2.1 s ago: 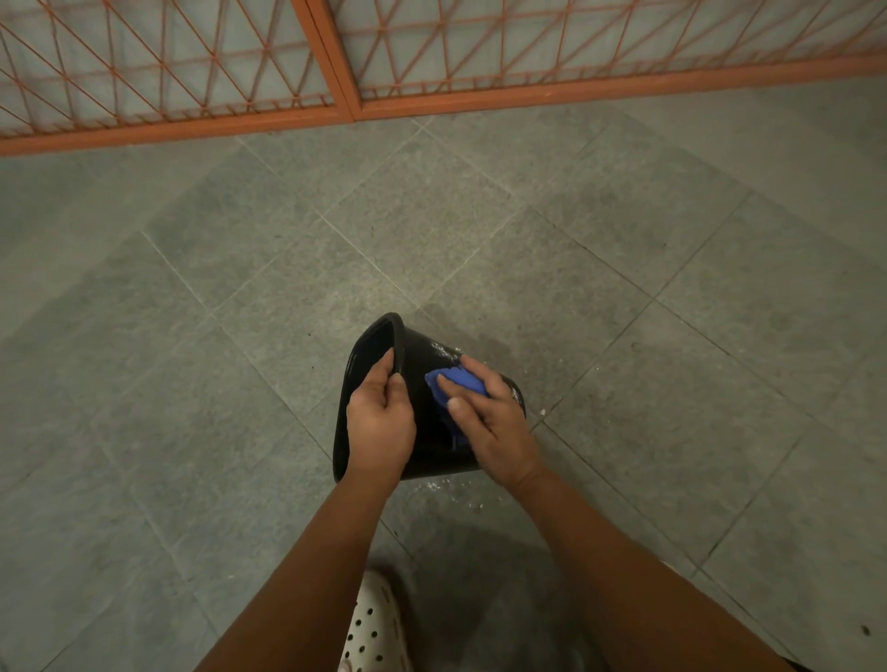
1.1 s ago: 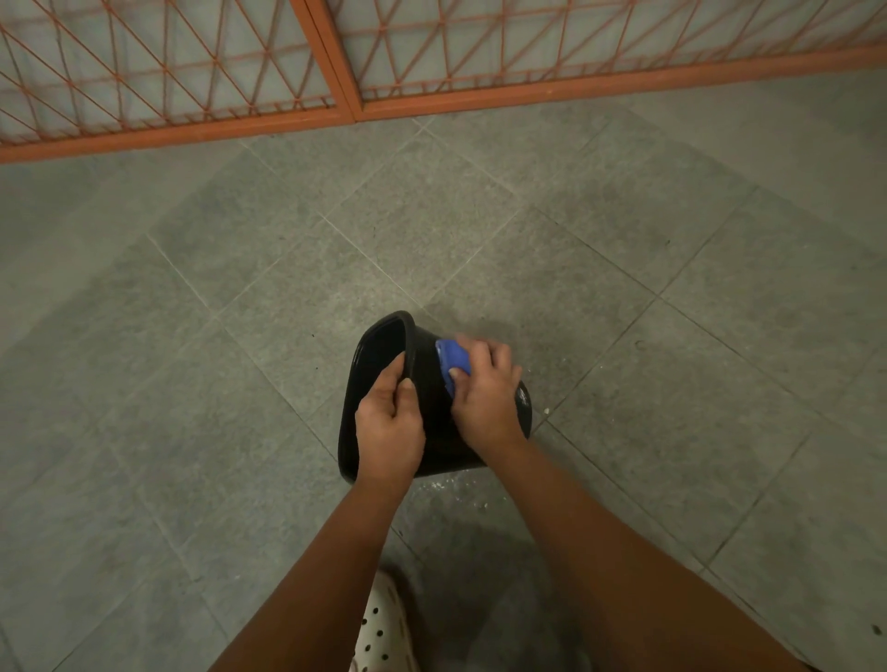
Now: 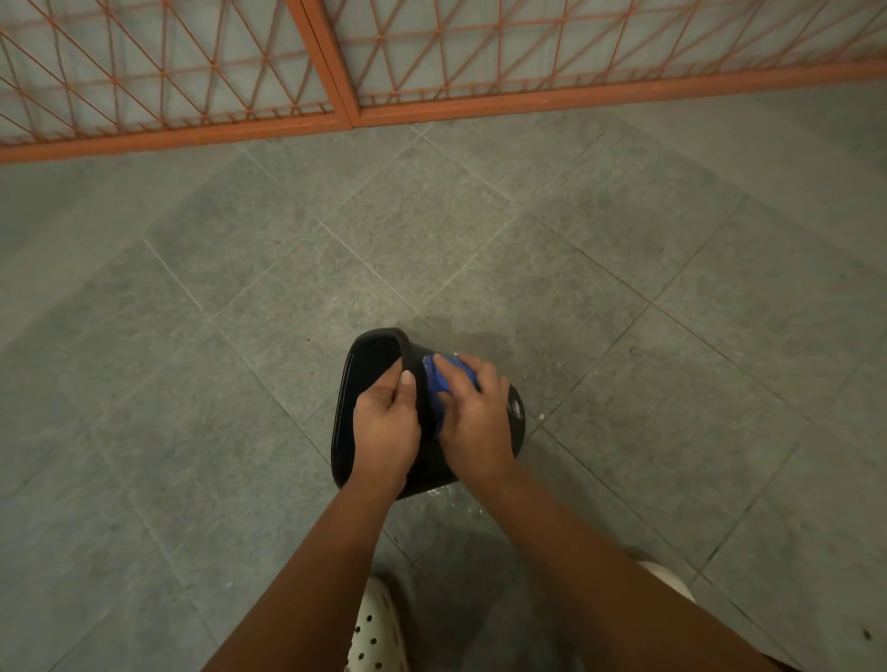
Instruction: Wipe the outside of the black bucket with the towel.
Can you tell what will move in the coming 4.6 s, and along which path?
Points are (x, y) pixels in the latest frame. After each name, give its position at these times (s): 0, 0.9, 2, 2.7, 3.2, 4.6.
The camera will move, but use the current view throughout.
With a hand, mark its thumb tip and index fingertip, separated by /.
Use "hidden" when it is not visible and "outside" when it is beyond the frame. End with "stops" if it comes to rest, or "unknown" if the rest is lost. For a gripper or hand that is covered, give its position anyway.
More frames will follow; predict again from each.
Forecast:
blue towel: (446, 378) (445, 383) (467, 373) (455, 372) (453, 403) (459, 383)
left hand: (407, 373)/(421, 355) (402, 372)/(394, 343) (395, 374)/(389, 347) (410, 378)/(406, 347) (408, 371)/(413, 350) (383, 379)/(396, 372)
right hand: (445, 389)/(440, 356) (448, 406)/(432, 362) (463, 396)/(442, 346) (436, 396)/(422, 352) (419, 415)/(437, 394) (445, 407)/(441, 362)

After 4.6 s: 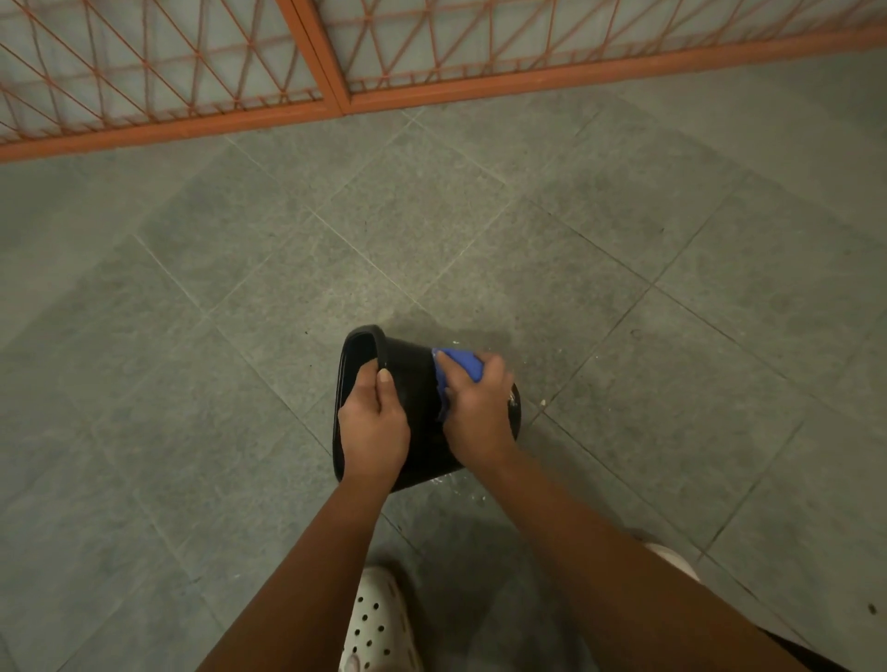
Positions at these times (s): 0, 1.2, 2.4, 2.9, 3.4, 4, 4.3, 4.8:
black plastic bucket: (419, 410) (421, 401) (422, 398) (422, 394) (419, 392) (420, 393) (420, 389) (431, 393)
blue towel: (457, 370) (520, 388) (519, 385) (505, 381) (494, 393) (450, 377) (494, 383) (482, 383)
left hand: (380, 368)/(393, 360) (385, 360)/(385, 345) (380, 350)/(388, 349) (383, 356)/(370, 328) (384, 359)/(374, 331) (392, 364)/(385, 333) (391, 358)/(383, 329) (388, 364)/(381, 337)
right hand: (444, 395)/(438, 349) (505, 391)/(527, 382) (517, 406)/(533, 358) (490, 402)/(522, 361) (481, 422)/(500, 386) (432, 402)/(456, 371) (480, 401)/(505, 372) (479, 417)/(478, 372)

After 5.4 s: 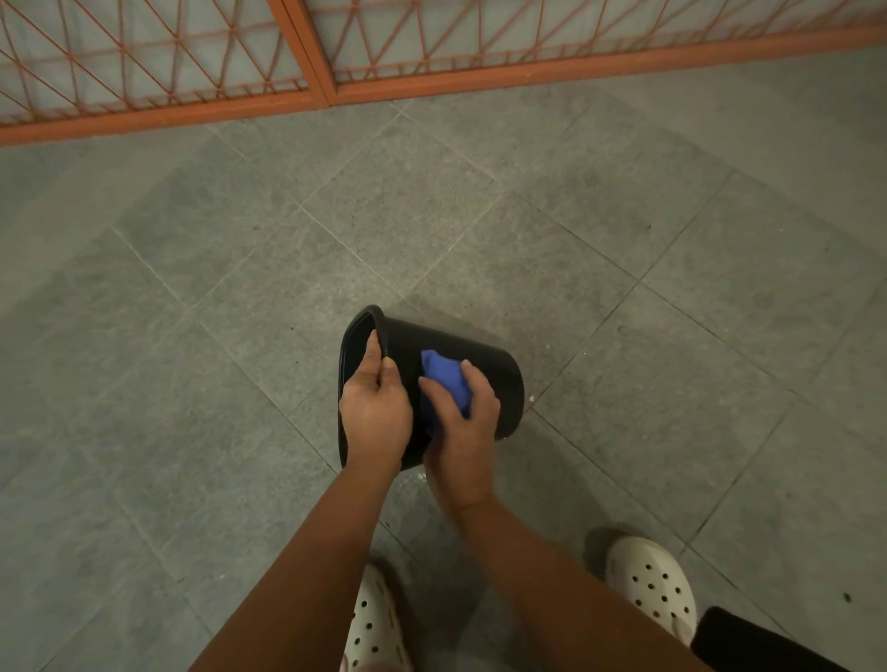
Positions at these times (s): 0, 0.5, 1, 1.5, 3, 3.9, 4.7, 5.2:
black plastic bucket: (421, 388) (421, 392) (425, 379) (411, 395) (402, 373) (391, 381) (408, 388) (403, 407)
blue towel: (445, 380) (520, 367) (525, 411) (479, 399) (485, 387) (449, 367) (505, 381) (500, 396)
left hand: (385, 360)/(378, 332) (374, 361)/(365, 334) (379, 351)/(367, 322) (375, 360)/(361, 334) (382, 343)/(374, 319) (373, 343)/(376, 326) (382, 342)/(384, 329) (357, 346)/(377, 346)
right hand: (435, 408)/(435, 370) (506, 397)/(500, 350) (527, 415)/(543, 383) (465, 433)/(471, 381) (470, 409)/(465, 368) (446, 384)/(466, 334) (499, 399)/(514, 366) (490, 415)/(510, 385)

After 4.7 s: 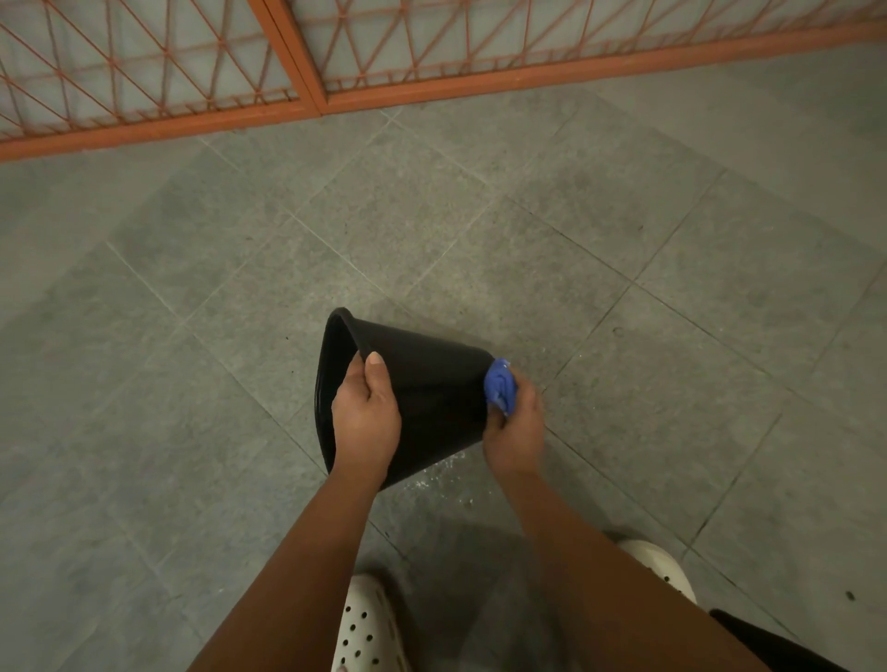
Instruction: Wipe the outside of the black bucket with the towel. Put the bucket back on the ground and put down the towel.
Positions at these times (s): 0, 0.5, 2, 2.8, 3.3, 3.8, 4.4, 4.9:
black plastic bucket: (402, 396) (397, 415) (403, 419) (377, 373) (380, 382) (402, 399) stops
blue towel: (500, 387) (496, 402) (492, 406) (493, 402) (484, 412) (513, 420) (567, 410) (569, 409)
left hand: (374, 351)/(377, 338) (349, 356)/(369, 355) (349, 360)/(374, 370) (401, 344)/(396, 314) (473, 404)/(448, 355) (507, 434)/(481, 382) (579, 442)/(566, 442) (569, 419)/(559, 412)
right hand: (495, 405)/(509, 372) (486, 421)/(505, 390) (491, 416)/(501, 392) (501, 414)/(504, 390) (481, 417)/(490, 408) (510, 425)/(523, 407) (582, 394)/(562, 404) (567, 395)/(564, 403)

